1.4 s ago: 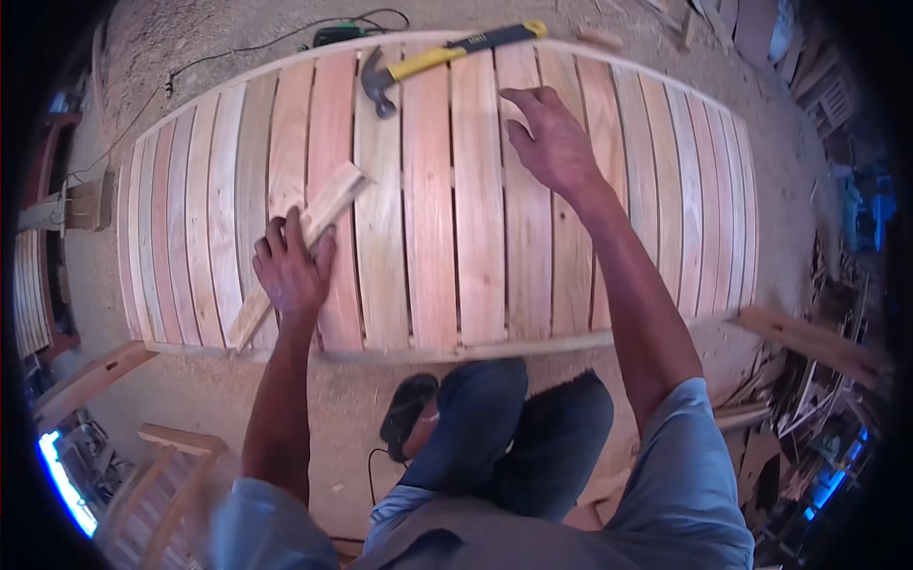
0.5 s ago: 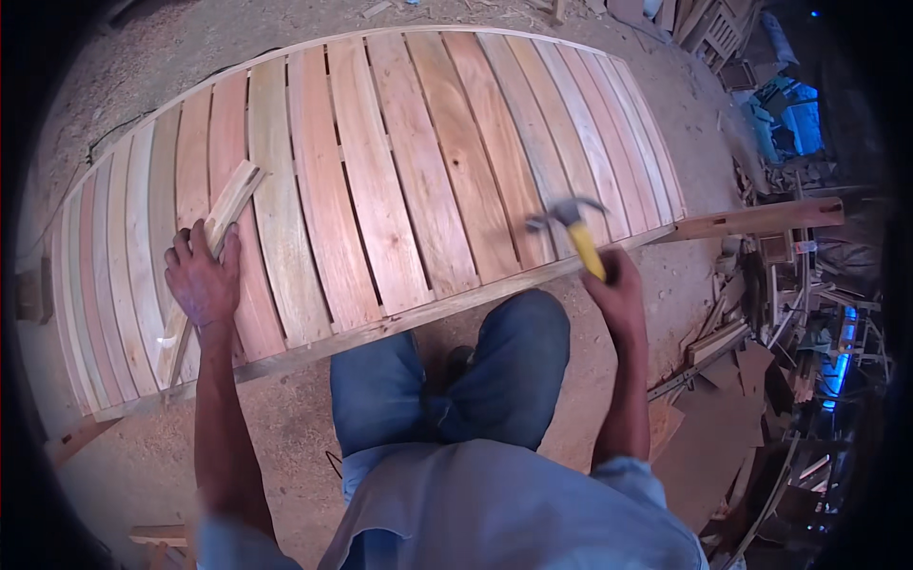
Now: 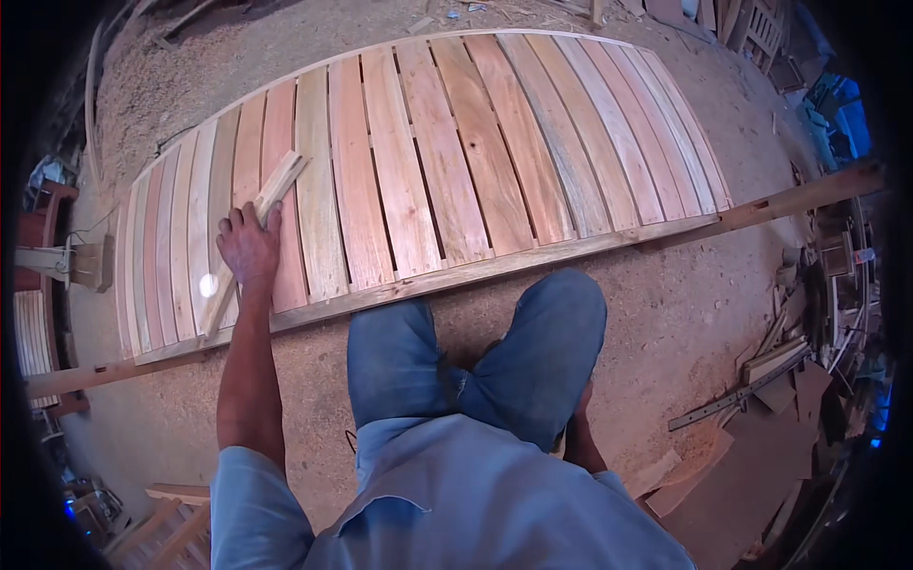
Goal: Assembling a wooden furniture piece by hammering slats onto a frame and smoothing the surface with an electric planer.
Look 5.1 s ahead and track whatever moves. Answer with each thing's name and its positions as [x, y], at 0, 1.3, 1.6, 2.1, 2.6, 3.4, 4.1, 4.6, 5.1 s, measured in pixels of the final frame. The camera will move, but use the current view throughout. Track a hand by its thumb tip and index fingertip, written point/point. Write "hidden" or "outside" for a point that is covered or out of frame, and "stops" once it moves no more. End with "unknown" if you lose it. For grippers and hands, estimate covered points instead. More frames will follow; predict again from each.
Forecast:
short piece of pale timber: [253, 239] [321, 383] [345, 362] [398, 317] hidden hidden hidden [414, 307] hidden
slatted wooden panel: [404, 171] [372, 177] [364, 175] [389, 165] [387, 168] [377, 180] [372, 182] [390, 183] [397, 178]
left hand: [277, 210]/[250, 208] [344, 372]/[326, 364] [370, 363]/[341, 355] [413, 308]/[384, 304] [429, 300]/[413, 288] [427, 284]/[416, 274] [433, 284]/[418, 273] [405, 313]/[399, 301] [287, 260]/[284, 241]
right hand: [569, 370]/[571, 367] [481, 266]/[448, 252] [486, 262]/[450, 248] [549, 268]/[499, 239] unknown

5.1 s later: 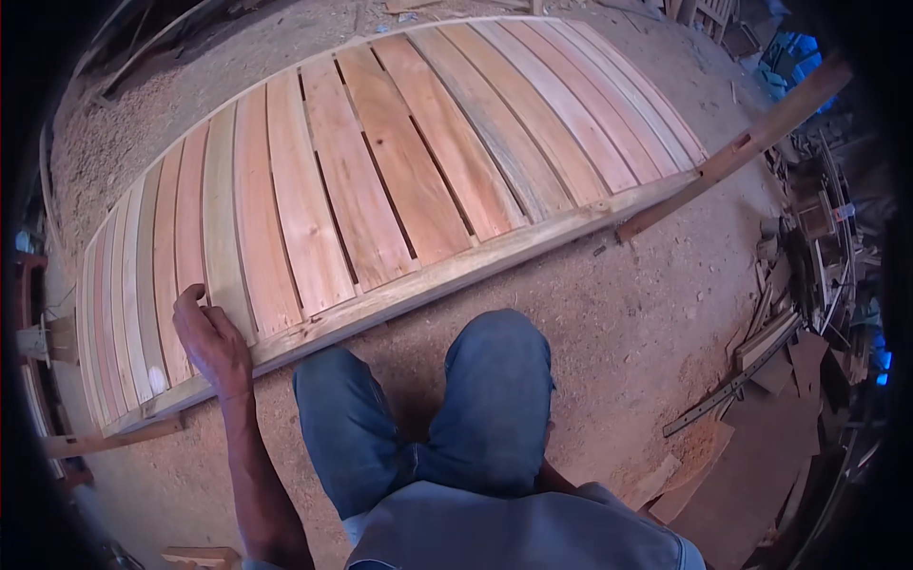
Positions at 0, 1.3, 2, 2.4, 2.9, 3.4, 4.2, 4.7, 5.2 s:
claw hammer with yellow and black handle: hidden [441, 332] [392, 324] [327, 357] [369, 327] [345, 385] [333, 389] outside [390, 413]
slatted wooden panel: [335, 192] [276, 215] [266, 216] [252, 224] stops
small metal nail punch: hidden hidden [245, 272] [224, 257] [232, 257] [288, 301] [276, 291] [295, 302] [297, 302]
left hand: [215, 299]/[210, 278] [247, 288]/[242, 268] [244, 283]/[227, 253] [236, 282]/[209, 249] [244, 278]/[224, 250] [275, 308]/[280, 296] [274, 308]/[277, 297] [283, 309]/[286, 298] [285, 309]/[288, 298]
right hand: [558, 432]/[566, 436] [456, 369]/[445, 306] [405, 350]/[383, 265] [359, 364]/[326, 303] [392, 363]/[362, 305] [349, 405]/[337, 314] [339, 418]/[330, 318] unknown

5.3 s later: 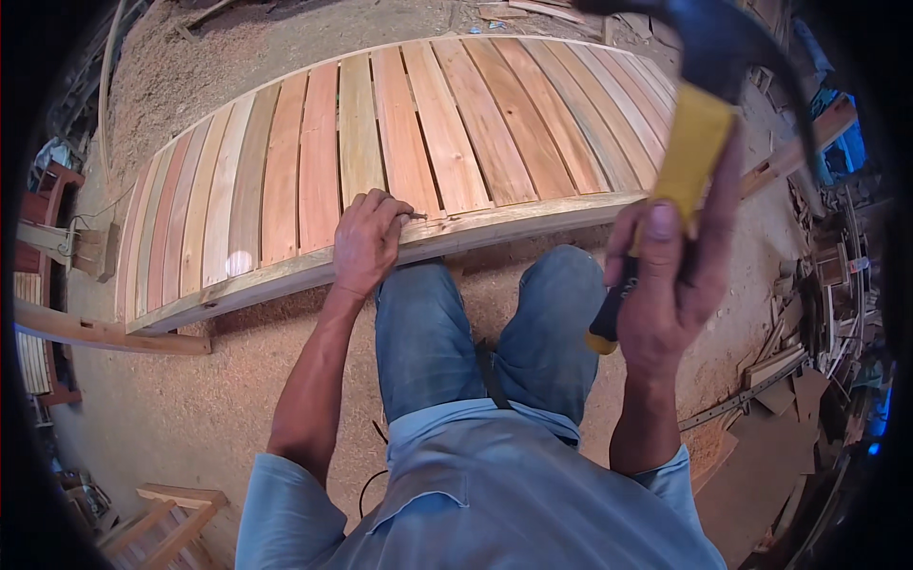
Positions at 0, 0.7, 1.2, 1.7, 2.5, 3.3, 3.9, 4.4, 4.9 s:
claw hammer with yellow and black handle: [678, 185] [585, 195] [541, 211] [524, 236] [553, 218] [797, 206] [741, 195] [686, 183] [616, 223]
slatted wooden panel: [399, 142] [397, 143] [401, 144] [415, 139] [412, 138] [415, 136] [424, 137] stops
small metal nail punch: [415, 215] [416, 214] [421, 216] [422, 213] [449, 208] [461, 204] [452, 166] [492, 198] [493, 196]
left hand: [401, 221]/[408, 212] [399, 217]/[403, 208] [408, 221]/[411, 213] [408, 216]/[410, 206] [437, 209]/[439, 203] [449, 208]/[451, 201] [444, 180]/[445, 171] [479, 199]/[481, 192] [484, 201]/[486, 193]
right hand: [661, 203]/[716, 127] [573, 214]/[608, 144] [529, 243]/[531, 184] [532, 243]/[546, 183] [567, 245]/[592, 181] [788, 203]/[803, 158] [673, 208]/[717, 151] [672, 197]/[702, 135] [605, 233]/[628, 174]

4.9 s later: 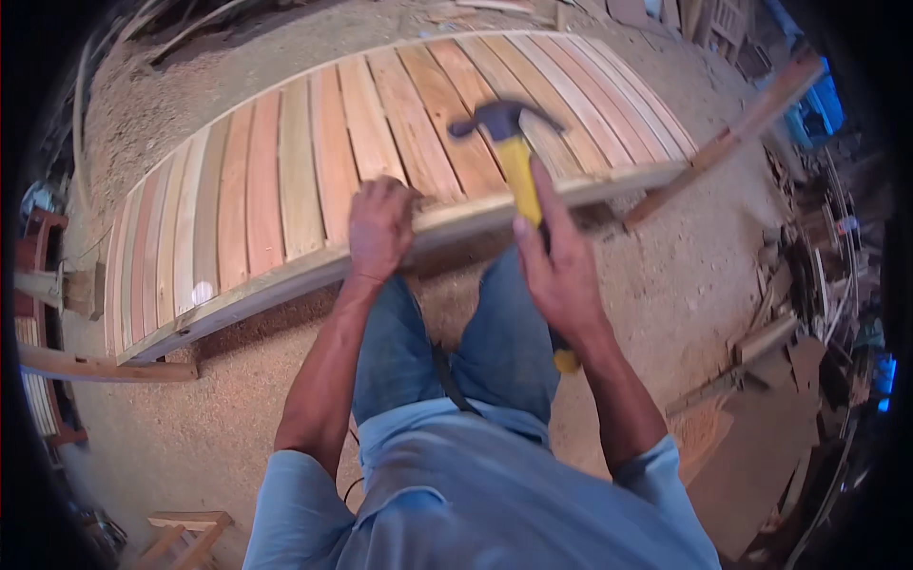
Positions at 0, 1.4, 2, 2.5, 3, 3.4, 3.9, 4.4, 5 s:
claw hammer with yellow and black handle: [529, 211] [613, 195] [552, 232] [437, 393] [427, 402] stops
short piece of pale timber: [411, 271] [411, 271] [411, 271] [411, 271] [411, 271] [411, 271] [411, 271] [391, 274] [396, 270]
slatted wooden panel: [354, 150] [369, 149] [379, 143] [390, 141] [405, 128] [410, 128] [398, 132] [373, 141] [393, 136]
small metal nail punch: [425, 199] [279, 209] [289, 213] [287, 208] [287, 212] [288, 212] [294, 209] [280, 216] [281, 214]
left hand: [416, 205]/[418, 197] [276, 223]/[272, 215] [281, 222]/[278, 218] [284, 218]/[279, 215] [279, 220]/[275, 220] [281, 220]/[277, 221] [290, 217]/[286, 217] [278, 223]/[273, 222] [276, 221]/[272, 222]
right hand: [524, 223]/[544, 158] [596, 218]/[626, 164] [557, 265]/[565, 218] [437, 392]/[416, 375] [527, 173]/[563, 196] [542, 170]/[581, 198] [551, 209]/[559, 208] [387, 277]/[402, 260] [387, 278]/[401, 276]

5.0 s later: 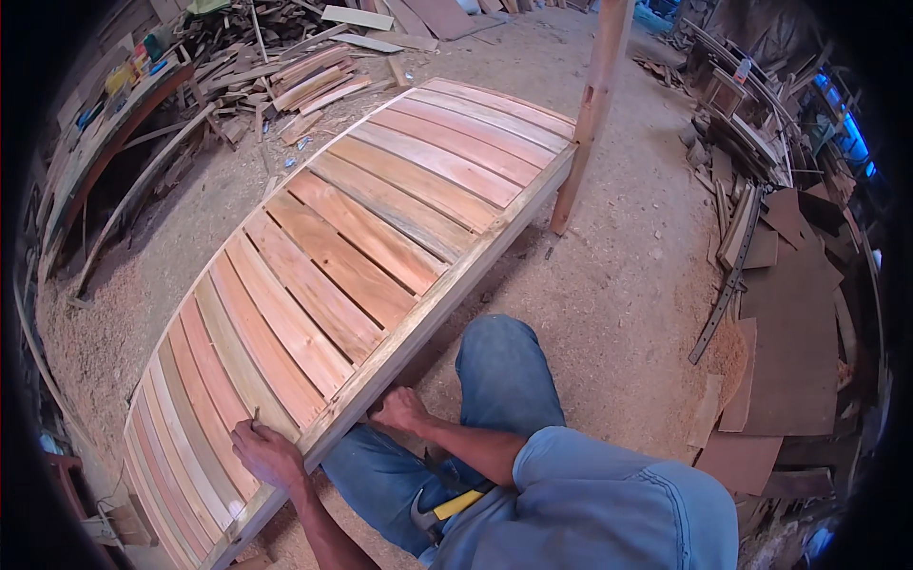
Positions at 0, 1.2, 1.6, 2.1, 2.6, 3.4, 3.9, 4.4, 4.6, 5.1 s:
claw hammer with yellow and black handle: [462, 503] [462, 503] [462, 503] [462, 503] [462, 503] [485, 480] [618, 248] [651, 110] [599, 173] [596, 171]
short piece of pale timber: [378, 403] [539, 234] [543, 224] [538, 225] [538, 225] [546, 214] stops
slatted wooden panel: [304, 299] [336, 280] [336, 272] [333, 278] [337, 275] [320, 289] [307, 289] [316, 284] stops
right hand: [376, 412]/[387, 402] [527, 221]/[539, 201] [528, 214]/[540, 194] [525, 214]/[537, 197] [534, 217]/[546, 201] [487, 493]/[486, 478] [604, 269]/[617, 248] [639, 111]/[646, 86] [598, 172]/[599, 139] [592, 176]/[591, 146]

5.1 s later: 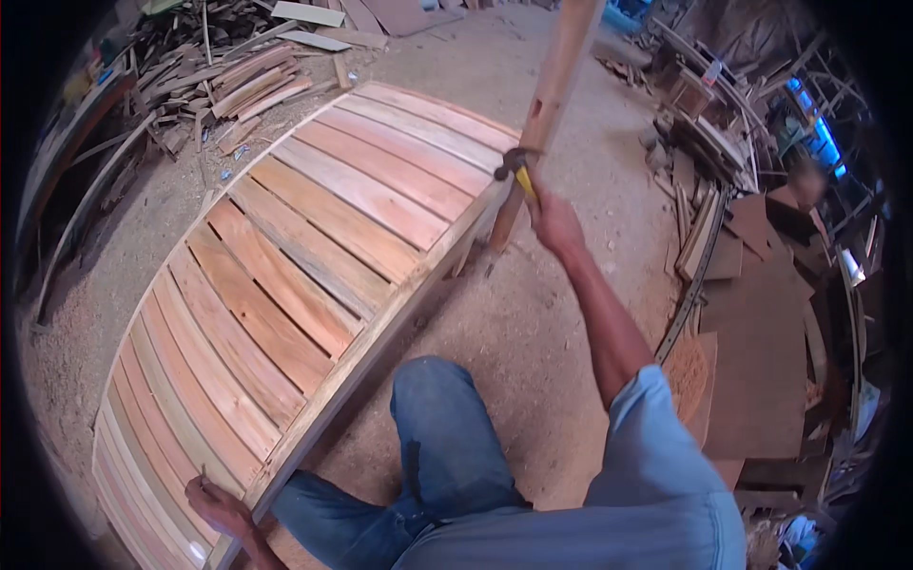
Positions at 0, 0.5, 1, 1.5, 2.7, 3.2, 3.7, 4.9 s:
claw hammer with yellow and black handle: [529, 192] [635, 96] [588, 96] [494, 191] [461, 294] stops
short piece of pale timber: [461, 259] [461, 259] [461, 259] [461, 259] [447, 293] [446, 264] [446, 233] [457, 203]
slatted wooden panel: [240, 331] [254, 314] [245, 319] [245, 322] [294, 261] [269, 291] stops
small metal nail punch: [203, 472] [210, 465] [220, 459] [219, 464] hidden hidden hidden [222, 478]
left hand: [202, 484]/[201, 483] [212, 474]/[210, 474] [221, 469]/[218, 467] [220, 471]/[217, 470] [227, 454]/[212, 453] [225, 481]/[221, 487] [216, 490]/[210, 487] [227, 483]/[222, 487]
right hand: [525, 195]/[525, 160] [634, 86]/[658, 51] [574, 89]/[604, 52] [493, 196]/[499, 167] [446, 312]/[445, 300] [430, 257]/[429, 249] [428, 254]/[435, 236] [438, 225]/[451, 206]

